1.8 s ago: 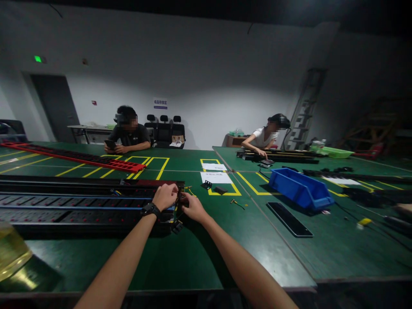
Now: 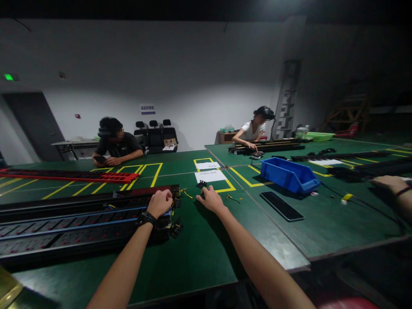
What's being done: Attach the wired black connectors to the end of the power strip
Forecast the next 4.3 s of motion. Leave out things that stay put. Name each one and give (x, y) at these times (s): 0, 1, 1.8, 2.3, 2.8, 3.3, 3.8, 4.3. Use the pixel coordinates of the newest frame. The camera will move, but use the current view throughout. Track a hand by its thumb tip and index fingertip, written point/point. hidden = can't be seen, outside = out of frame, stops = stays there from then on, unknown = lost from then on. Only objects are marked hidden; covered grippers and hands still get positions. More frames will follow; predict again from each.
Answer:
black connector block: (202, 196) (196, 197) (196, 197) (196, 197) (196, 197) (195, 200) (188, 202) hidden
right hand: (198, 196)/(202, 194) (220, 191)/(218, 189) (216, 193)/(212, 191) (219, 194)/(217, 193) (211, 184)/(208, 185) (191, 206)/(193, 206) (189, 201)/(185, 202) (181, 203)/(175, 200)

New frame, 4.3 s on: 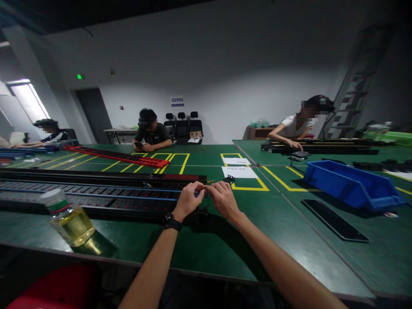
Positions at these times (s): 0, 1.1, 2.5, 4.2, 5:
flat black end plate: hidden hidden hidden (231, 187) (229, 203)
left hand: (204, 191)/(206, 190) (197, 194)/(197, 195) (197, 191)/(196, 194) (200, 196)/(201, 197) (200, 195)/(201, 196)
right hand: (210, 191)/(204, 187) (215, 186)/(212, 185) (213, 188)/(212, 190) (228, 184)/(229, 191) (231, 191)/(243, 201)

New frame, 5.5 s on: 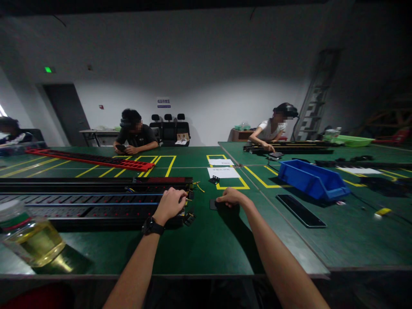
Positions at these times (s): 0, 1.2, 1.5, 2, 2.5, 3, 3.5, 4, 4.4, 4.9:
flat black end plate: (214, 204) (212, 203) (212, 202) (214, 199) (201, 202) (195, 203) (194, 204) (192, 202) (190, 201) (190, 199)
right hand: (217, 201)/(225, 204) (218, 198)/(219, 194) (220, 198)/(220, 197) (221, 194)/(220, 195) (209, 203)/(206, 201) (196, 207)/(194, 203) (194, 207)/(191, 204) unknown

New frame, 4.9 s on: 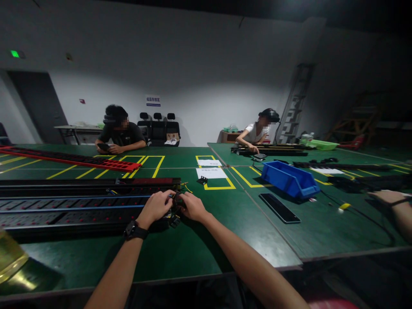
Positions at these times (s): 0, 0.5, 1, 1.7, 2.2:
right hand: (182, 208)/(179, 201) (186, 201)/(181, 198) (198, 192)/(200, 183) (209, 189)/(211, 188) (209, 188)/(208, 186)

